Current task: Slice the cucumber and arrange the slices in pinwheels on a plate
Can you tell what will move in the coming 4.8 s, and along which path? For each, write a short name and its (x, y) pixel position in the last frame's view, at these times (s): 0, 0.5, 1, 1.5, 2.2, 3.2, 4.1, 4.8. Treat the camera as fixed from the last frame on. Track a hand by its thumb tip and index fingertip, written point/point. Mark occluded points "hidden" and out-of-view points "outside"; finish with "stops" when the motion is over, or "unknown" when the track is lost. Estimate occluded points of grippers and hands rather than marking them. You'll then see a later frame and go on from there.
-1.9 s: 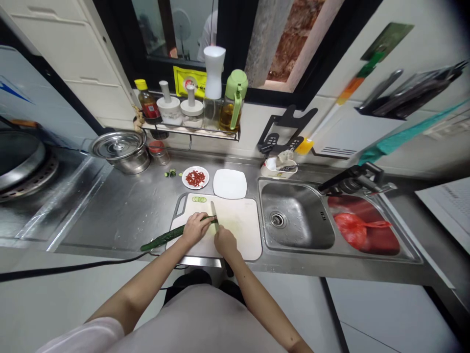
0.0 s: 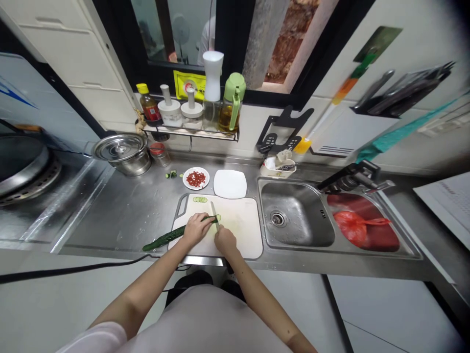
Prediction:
kitchen knife: (217, 225) (218, 225) (221, 233) (231, 238) (236, 229) stops
thin cucumber slice: hidden hidden (219, 218) (219, 218) (219, 217) (220, 210) (208, 199) (208, 199)
left hand: (211, 223)/(215, 218) (212, 222)/(213, 218) (213, 220)/(214, 216) (214, 213)/(215, 211) (218, 216)/(218, 215) (216, 208)/(221, 209) (202, 198)/(204, 194) (202, 197)/(205, 196)
right hand: (220, 232)/(218, 230) (221, 234)/(220, 233) (225, 243)/(222, 242) (237, 249)/(235, 249) (239, 237)/(237, 237) stops

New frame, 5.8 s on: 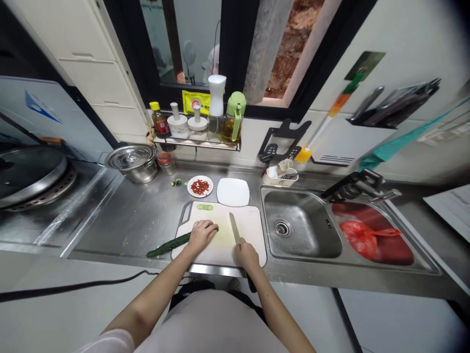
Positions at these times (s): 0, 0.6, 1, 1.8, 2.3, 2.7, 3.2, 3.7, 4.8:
kitchen knife: (236, 235) (227, 231) (224, 231) (221, 228) stops
right hand: (241, 245)/(239, 245) (231, 240)/(229, 240) (227, 240)/(226, 239) (224, 238)/(223, 237) (225, 241)/(223, 240) (225, 241)/(223, 241) (224, 240)/(222, 239) stops

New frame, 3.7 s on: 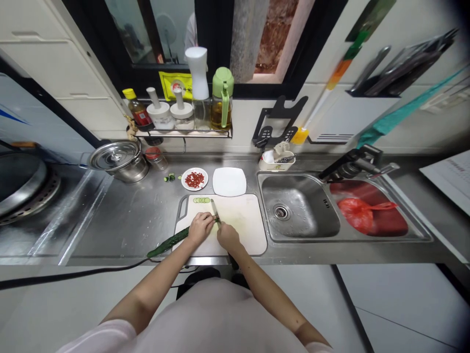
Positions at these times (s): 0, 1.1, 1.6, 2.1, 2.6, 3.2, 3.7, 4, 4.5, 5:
kitchen knife: (218, 221) (218, 223) (219, 223) (220, 227) (219, 224) (220, 224) (222, 228) (224, 227) (227, 222) (230, 219)
left hand: (214, 221)/(216, 219) (214, 221)/(217, 219) (215, 221)/(217, 219) (214, 221)/(216, 219) (214, 221)/(217, 220) (214, 221)/(217, 220) (213, 222)/(216, 219) (214, 222)/(215, 218) (224, 217)/(226, 210) (230, 224)/(228, 217)
right hand: (222, 229)/(220, 228) (222, 231)/(220, 229) (223, 232)/(221, 231) (225, 236)/(223, 235) (224, 234)/(222, 233) (224, 232)/(221, 230) (226, 236)/(224, 236) (229, 234)/(227, 234) (236, 231)/(233, 229) (240, 229)/(238, 225)

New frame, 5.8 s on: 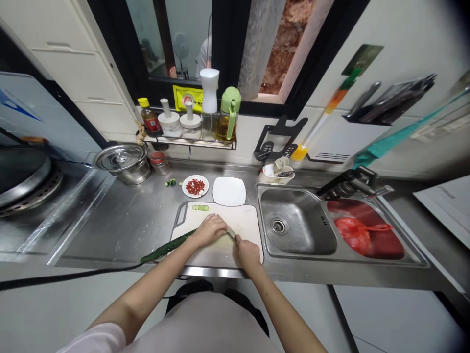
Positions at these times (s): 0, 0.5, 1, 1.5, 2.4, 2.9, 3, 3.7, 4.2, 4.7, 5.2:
kitchen knife: (231, 231) (236, 232) (236, 231) (236, 231) (235, 231) (236, 231) (235, 230) (229, 231) (218, 230) stops
thin cucumber slice: (225, 228) (209, 210) stops
left hand: (226, 232)/(226, 233) (208, 209)/(208, 209) (205, 206)/(208, 204) (206, 206)/(207, 208) (197, 218)/(200, 215) (209, 230)/(211, 227) stops
right hand: (239, 243)/(238, 241) (240, 239)/(241, 241) (241, 239)/(241, 241) (240, 240)/(240, 241) (240, 240)/(241, 241) (240, 239)/(241, 241) (240, 239)/(241, 241) (232, 239)/(231, 240) (221, 238)/(220, 239) stops

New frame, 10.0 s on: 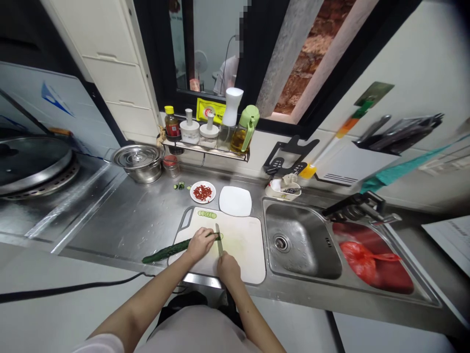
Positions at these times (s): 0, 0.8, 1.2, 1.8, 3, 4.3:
kitchen knife: (220, 247) (221, 251) (229, 259) (241, 254) stops
thin cucumber slice: (222, 236) (222, 236) (222, 236) (222, 237) (218, 219) (218, 217)
left hand: (214, 238)/(219, 237) (214, 238)/(217, 236) (214, 240)/(216, 236) (220, 236)/(219, 232) (215, 218)/(215, 216) (210, 230)/(212, 228)
right hand: (223, 258)/(221, 258) (225, 263)/(222, 263) (233, 269)/(230, 271) (244, 265)/(241, 265) stops

